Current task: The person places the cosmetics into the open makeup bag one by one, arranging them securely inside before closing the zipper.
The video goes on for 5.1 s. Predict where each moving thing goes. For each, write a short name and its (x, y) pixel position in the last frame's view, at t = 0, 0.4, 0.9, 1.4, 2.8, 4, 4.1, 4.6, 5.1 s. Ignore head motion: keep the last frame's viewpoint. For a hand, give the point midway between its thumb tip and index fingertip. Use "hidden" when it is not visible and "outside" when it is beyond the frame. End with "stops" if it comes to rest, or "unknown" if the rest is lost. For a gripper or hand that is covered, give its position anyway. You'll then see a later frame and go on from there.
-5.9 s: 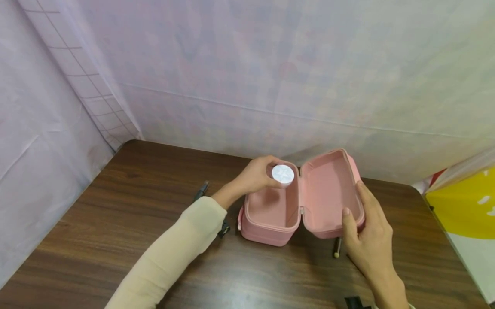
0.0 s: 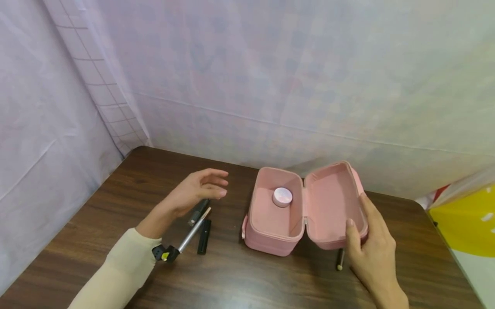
dark gray cosmetic pencil with clear cap: (200, 210) (200, 210) (200, 210) (203, 206) (201, 201) (208, 204) (206, 204) (203, 201) (205, 198)
left hand: (235, 183) (218, 187) (214, 192) (214, 199) (209, 203) (214, 204) (214, 205) (209, 204) (210, 199)

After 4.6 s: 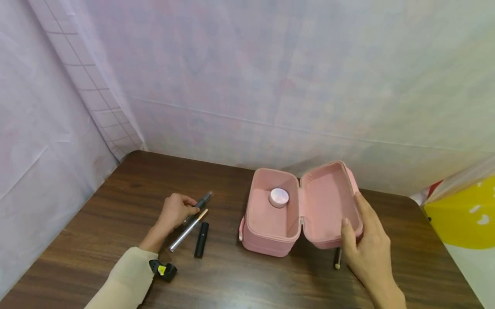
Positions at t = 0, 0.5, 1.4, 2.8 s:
dark gray cosmetic pencil with clear cap: (200, 204) (202, 201) (214, 185) (256, 184)
left hand: (206, 206) (207, 201) (221, 186) (268, 183)

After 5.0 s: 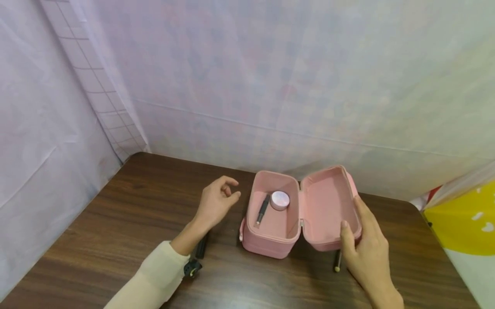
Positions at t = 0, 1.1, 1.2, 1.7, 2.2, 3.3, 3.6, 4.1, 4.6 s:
silver cosmetic pen with gold tip: hidden hidden (194, 227) (194, 227) (190, 229) (191, 222) (194, 217) (214, 207) (238, 197)
left hand: (246, 188) (219, 199) (216, 202) (207, 211) (205, 218) (205, 214) (208, 207) (227, 196) (250, 187)

